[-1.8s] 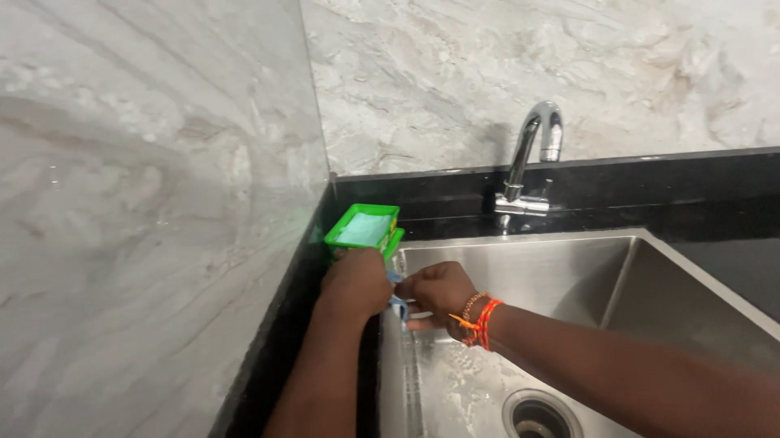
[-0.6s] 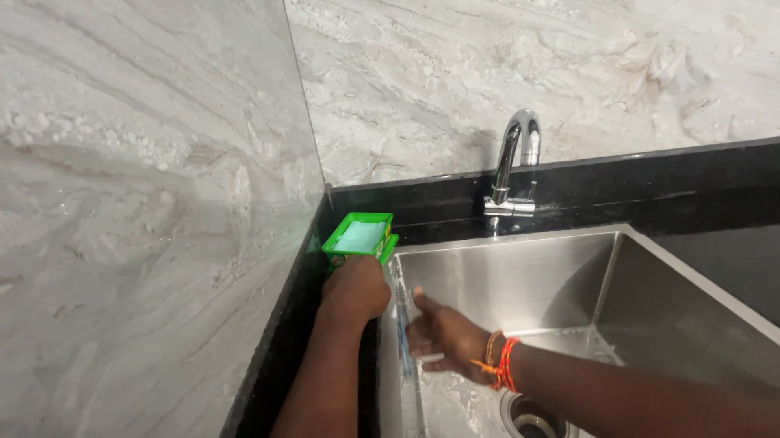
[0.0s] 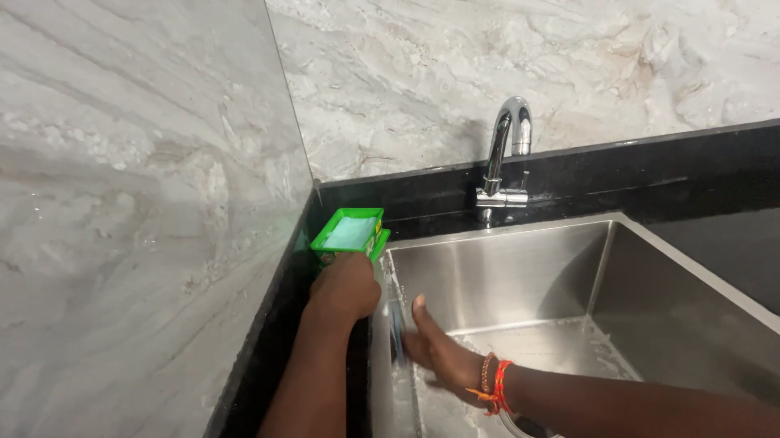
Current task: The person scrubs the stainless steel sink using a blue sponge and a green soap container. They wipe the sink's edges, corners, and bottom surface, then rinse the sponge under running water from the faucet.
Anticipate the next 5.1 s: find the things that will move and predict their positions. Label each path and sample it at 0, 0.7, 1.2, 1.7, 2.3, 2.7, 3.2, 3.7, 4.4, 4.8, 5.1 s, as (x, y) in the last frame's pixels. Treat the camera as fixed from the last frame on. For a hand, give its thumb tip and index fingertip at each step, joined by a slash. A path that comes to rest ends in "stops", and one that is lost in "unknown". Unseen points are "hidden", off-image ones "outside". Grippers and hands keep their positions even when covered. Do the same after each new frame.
blue scrub sponge: (396, 332) (394, 315) (395, 336) (400, 363) (391, 330) (404, 382) (403, 361) (398, 328) (406, 375) (403, 372) (393, 332)
right hand: (426, 294)/(398, 319) (417, 303)/(396, 310) (410, 311)/(393, 316) (405, 314)/(378, 320) (397, 316)/(385, 330) (407, 323)/(382, 365) (410, 318)/(397, 371) (413, 306)/(407, 336) (408, 317)/(398, 368) (412, 311)/(393, 344) (403, 319)/(386, 306)

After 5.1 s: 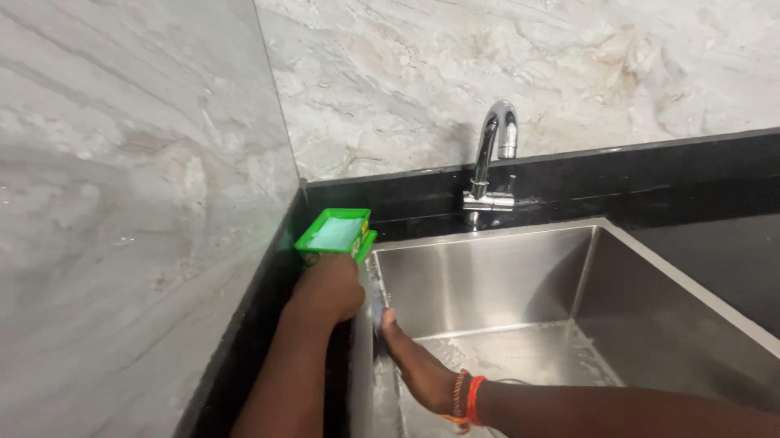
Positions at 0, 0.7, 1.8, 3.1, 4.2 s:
blue scrub sponge: (379, 328) (373, 314) (376, 319) (359, 294) (362, 316)
right hand: (390, 315)/(373, 303) (381, 326)/(363, 321) (377, 308)/(373, 295) (369, 313)/(363, 293) (363, 349)/(358, 306)

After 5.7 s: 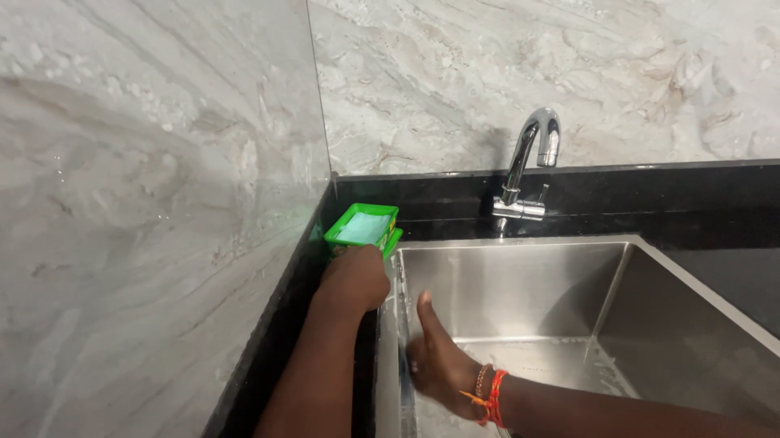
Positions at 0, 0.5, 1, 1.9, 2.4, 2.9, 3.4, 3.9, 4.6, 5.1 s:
blue scrub sponge: (405, 365) (404, 330) (402, 320) (400, 288) (403, 292) (403, 340) (400, 364) (402, 350) (402, 339) (401, 350)
right hand: (424, 294)/(389, 363) (430, 283)/(403, 309) (439, 276)/(400, 305) (434, 279)/(402, 277) (427, 278)/(404, 280) (419, 294)/(397, 329) (415, 306)/(370, 334) (412, 305)/(388, 316) (414, 300)/(376, 302) (414, 306)/(377, 319)

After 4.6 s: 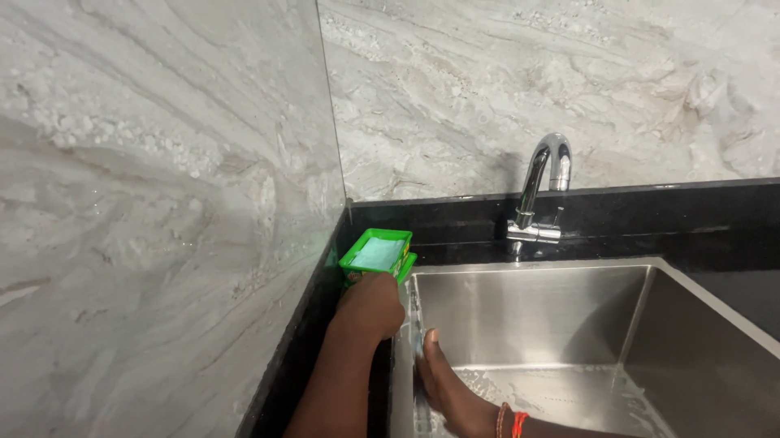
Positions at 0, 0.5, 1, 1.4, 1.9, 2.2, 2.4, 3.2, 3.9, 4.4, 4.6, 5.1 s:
blue scrub sponge: (420, 371) (420, 381) (420, 381) (419, 381) (415, 378) (413, 341) (413, 334) (412, 342) (416, 364) (417, 369) (415, 359) (416, 354)
right hand: (432, 331)/(395, 332) (433, 336)/(395, 349) unknown

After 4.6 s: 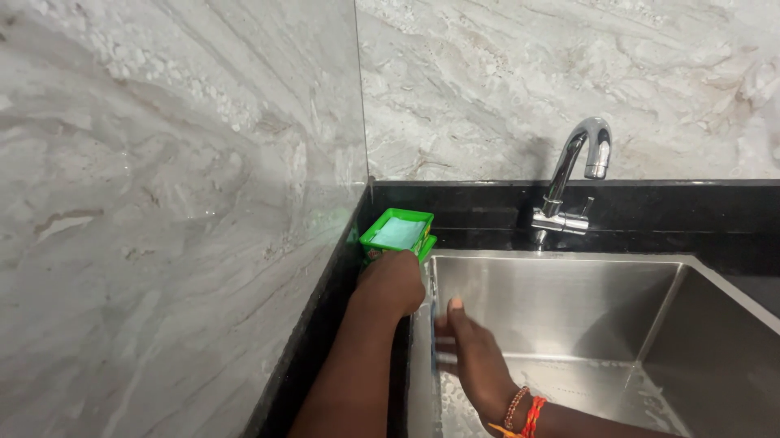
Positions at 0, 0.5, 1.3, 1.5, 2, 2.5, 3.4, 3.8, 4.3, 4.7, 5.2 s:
blue scrub sponge: (434, 341) (435, 336) (439, 398) (439, 403) (438, 383) (437, 323) (424, 328) (422, 334) (426, 337) (427, 342) (431, 330)
right hand: (460, 302)/(430, 330) (467, 291)/(432, 326) (455, 324)/(430, 392) (449, 326)/(431, 386) (454, 312)/(432, 356) (447, 313)/(433, 324) (427, 314)/(422, 321) (421, 329)/(430, 330) (425, 324)/(432, 323) (424, 330)/(434, 331) (432, 329)/(435, 331)

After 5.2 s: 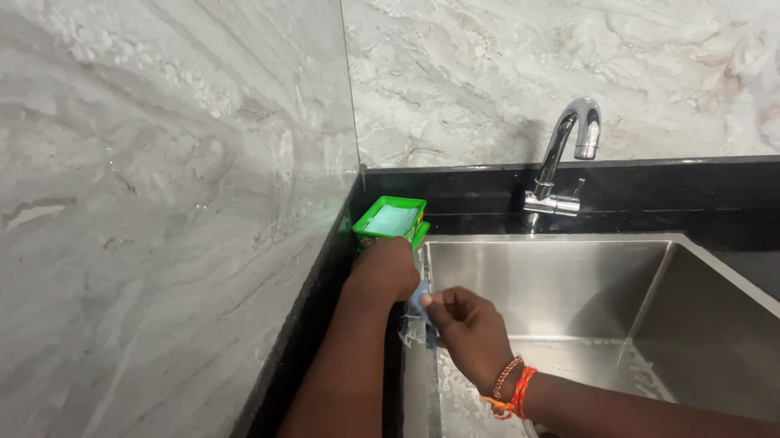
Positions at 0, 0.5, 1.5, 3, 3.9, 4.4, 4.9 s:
blue scrub sponge: (424, 314) (429, 332) (432, 385) (430, 294) (436, 375) (435, 357) (432, 311)
right hand: (425, 312)/(428, 315) (446, 297)/(429, 326) (449, 303)/(434, 356) (462, 265)/(431, 291) (447, 306)/(424, 356) (441, 299)/(427, 323) (450, 279)/(423, 300)

